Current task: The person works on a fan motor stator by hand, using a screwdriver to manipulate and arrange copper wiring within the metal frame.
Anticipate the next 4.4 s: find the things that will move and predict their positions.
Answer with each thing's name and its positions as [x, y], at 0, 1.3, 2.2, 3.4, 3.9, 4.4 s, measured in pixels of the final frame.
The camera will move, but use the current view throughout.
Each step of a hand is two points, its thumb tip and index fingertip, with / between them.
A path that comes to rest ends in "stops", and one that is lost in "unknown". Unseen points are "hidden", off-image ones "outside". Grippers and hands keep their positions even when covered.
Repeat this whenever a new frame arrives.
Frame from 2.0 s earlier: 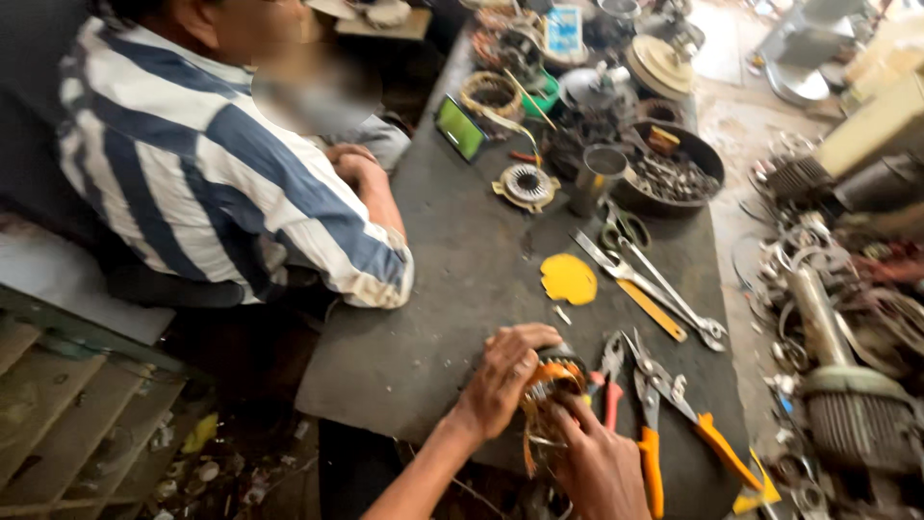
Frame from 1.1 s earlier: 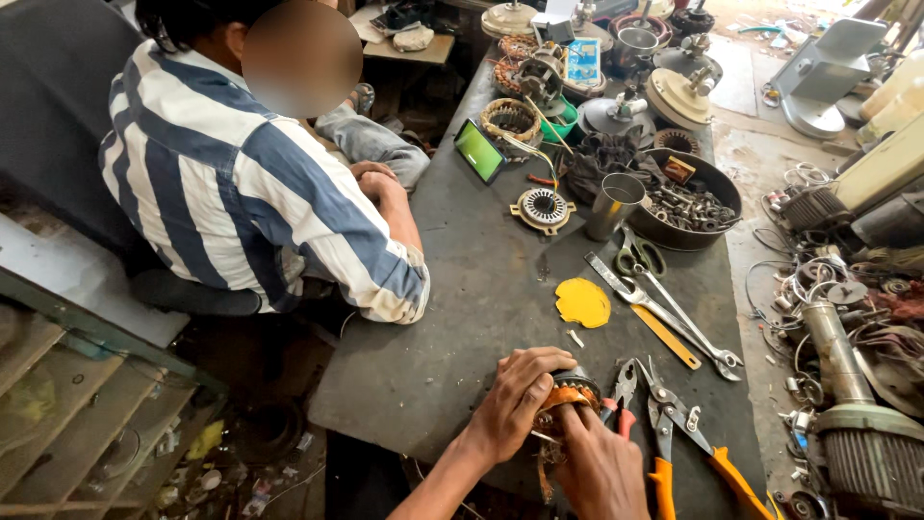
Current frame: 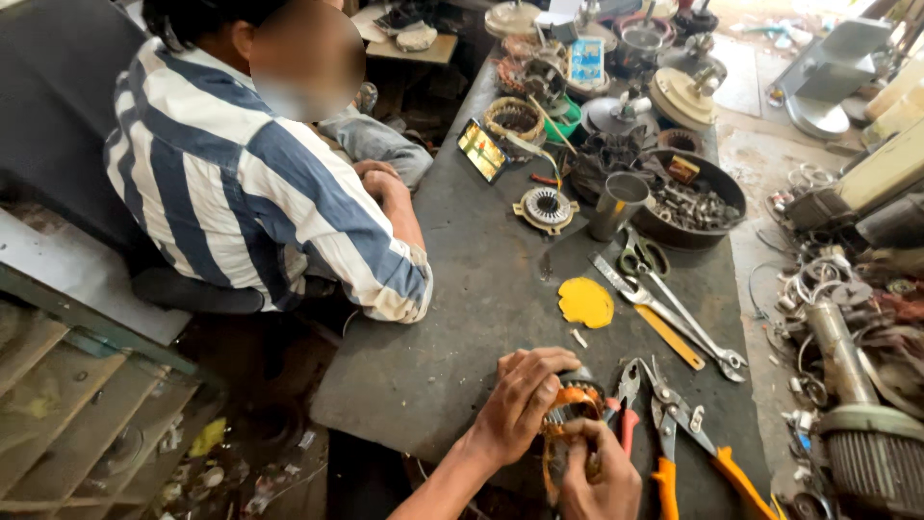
fan motor stator with copper windings: [573, 403] [569, 404] [554, 395] stops
yellow-handled screwdriver: [591, 462] hidden hidden hidden hidden [564, 455]
left hand: [552, 381]/[571, 366] [548, 375]/[571, 364] [552, 446]/[555, 431] [557, 449]/[555, 431] [551, 447]/[548, 432] [542, 451]/[546, 433]
right hand: [579, 438]/[573, 426] [552, 460]/[547, 434] [557, 462]/[562, 444] [575, 400]/[576, 369] [568, 460]/[567, 427] [565, 462]/[564, 437]

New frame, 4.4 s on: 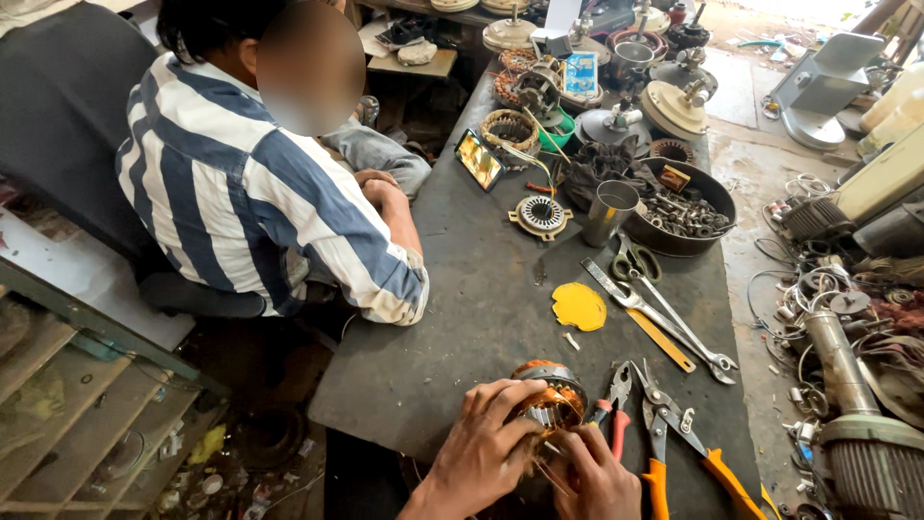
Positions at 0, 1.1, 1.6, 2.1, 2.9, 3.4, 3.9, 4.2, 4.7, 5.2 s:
fan motor stator with copper windings: [550, 396] [549, 397] [549, 398] [546, 396] [559, 404] [568, 404] [569, 403] [568, 405] [566, 391] [535, 411]
left hand: [534, 444]/[537, 426] [534, 444]/[537, 427] [535, 443]/[533, 427] [529, 440]/[535, 385] [546, 440]/[567, 381] [564, 450]/[585, 393] [559, 448]/[583, 391] [559, 444]/[584, 391] [546, 433]/[571, 382] [533, 410]/[537, 397]
right hand: [558, 458]/[557, 433] [553, 453]/[553, 429] [556, 460]/[553, 429] [563, 457]/[554, 427] [562, 455]/[567, 424] [575, 488]/[562, 423] [573, 452]/[559, 421] [577, 455]/[551, 426] [580, 443]/[565, 421] [562, 416]/[556, 402]

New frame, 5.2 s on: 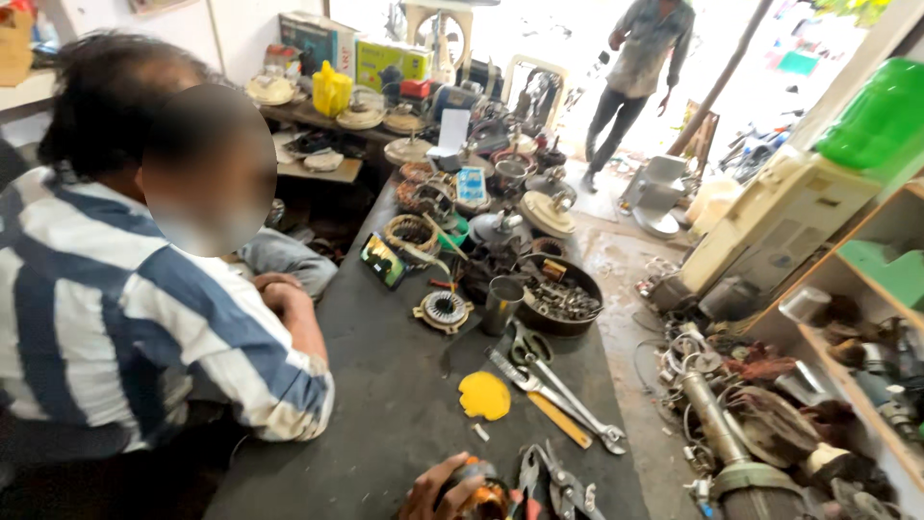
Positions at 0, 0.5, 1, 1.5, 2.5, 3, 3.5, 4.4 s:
fan motor stator with copper windings: [474, 491] [505, 486] [489, 472] [483, 478] [478, 478] [476, 479] stops
left hand: [471, 490]/[475, 476] outside/[506, 468] outside/[485, 511] outside outside outside/[480, 519] outside outside
right hand: [500, 493]/[493, 478] outside outside [499, 480]/[496, 442] [494, 480]/[493, 441] [493, 485]/[493, 444] stops

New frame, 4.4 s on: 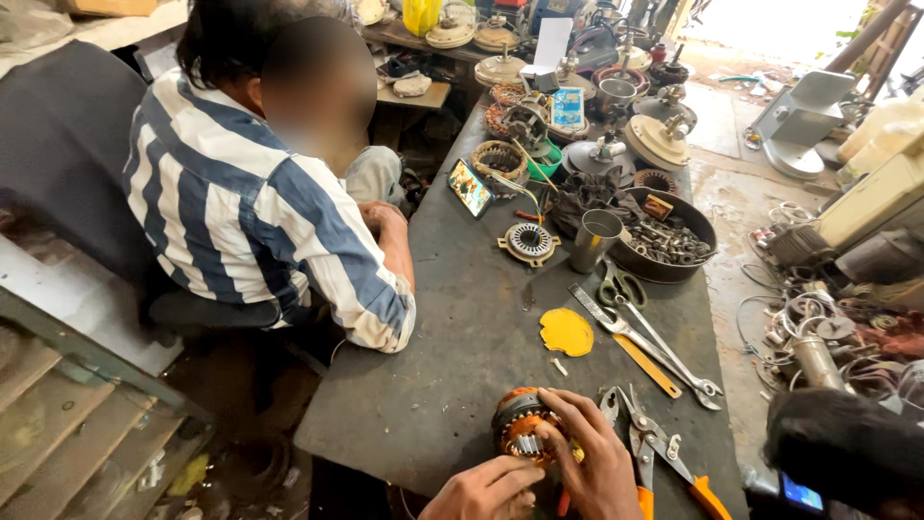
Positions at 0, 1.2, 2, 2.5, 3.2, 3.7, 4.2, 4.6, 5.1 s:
fan motor stator with copper windings: [528, 426] [529, 427] [530, 425] [527, 425] [529, 425] [529, 427] [537, 413] stops
yellow-handled screwdriver: [577, 452] [577, 452] [577, 449] [576, 449] [575, 447] [576, 452] [591, 513] [583, 479] [573, 458]
left hand: [523, 499]/[534, 474] [515, 505]/[521, 476] outside [465, 488]/[467, 440] [564, 508]/outside [462, 439]/[473, 417] [520, 447]/[523, 378] stops
right hand: [543, 429]/[544, 393] [541, 429]/[545, 392] [544, 428]/[547, 392] [541, 427]/[545, 390] [544, 426]/[546, 390] [541, 429]/[548, 392] outside/[585, 493] [576, 482]/[578, 459] [566, 471]/[566, 447]

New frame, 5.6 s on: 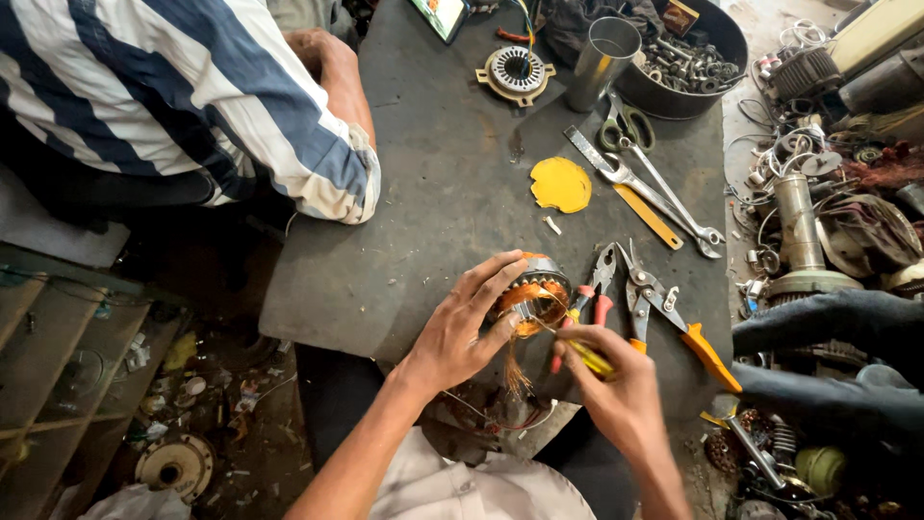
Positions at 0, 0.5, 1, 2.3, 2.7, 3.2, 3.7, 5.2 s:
fan motor stator with copper windings: [531, 295] [530, 297] [532, 304] [532, 310] stops
yellow-handled screwdriver: [580, 351] [565, 361] [559, 349] [554, 356] [558, 355] [537, 345] [538, 359] [536, 376]
left hand: [514, 319]/[518, 261] [514, 318]/[516, 262] [516, 326]/[524, 273] [497, 346]/[520, 277] [497, 348]/[521, 281] [497, 346]/[519, 280] [498, 345]/[521, 286] [519, 386]/[546, 353]
right hand: [560, 347]/[557, 328] [549, 351]/[553, 342] [545, 334]/[556, 316] [532, 348]/[530, 329] [533, 344]/[552, 329] [534, 351]/[537, 342] [522, 357]/[529, 343] [530, 375]/[536, 373]

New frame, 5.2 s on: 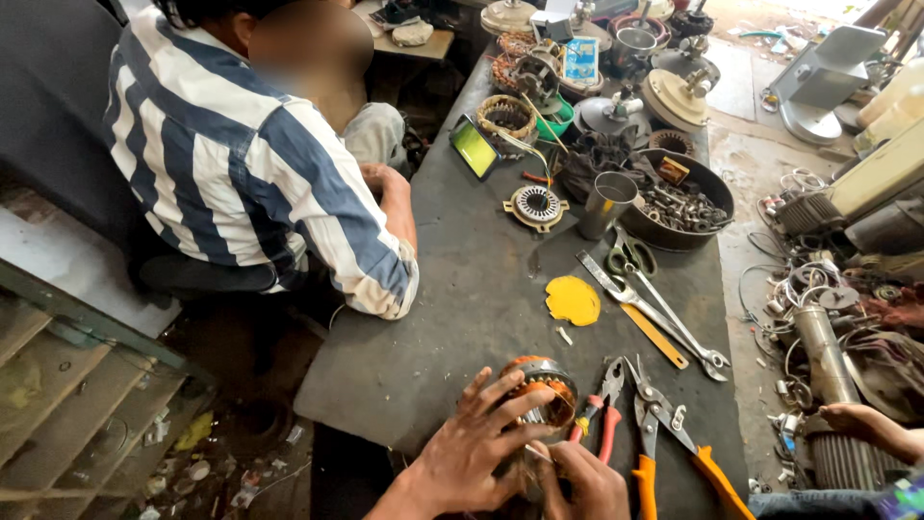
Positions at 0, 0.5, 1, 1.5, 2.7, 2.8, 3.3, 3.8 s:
fan motor stator with copper windings: [540, 393] [533, 381] [532, 384] [553, 384] [559, 388] stops
yellow-handled screwdriver: [543, 456] [591, 441] [577, 441] [560, 412] [568, 432] [570, 439] [573, 438] [578, 426]
left hand: [526, 461]/[551, 429] [524, 448]/[520, 438] [474, 423]/[474, 386] [533, 403]/[555, 348] [543, 420]/[565, 353] stops
right hand: [537, 456]/[543, 454] [581, 446]/[583, 446] [565, 438]/[569, 415] [563, 423]/[567, 420] [559, 439]/[566, 409] [559, 445]/[569, 414] [557, 434]/[564, 417] [566, 430]/[581, 411]

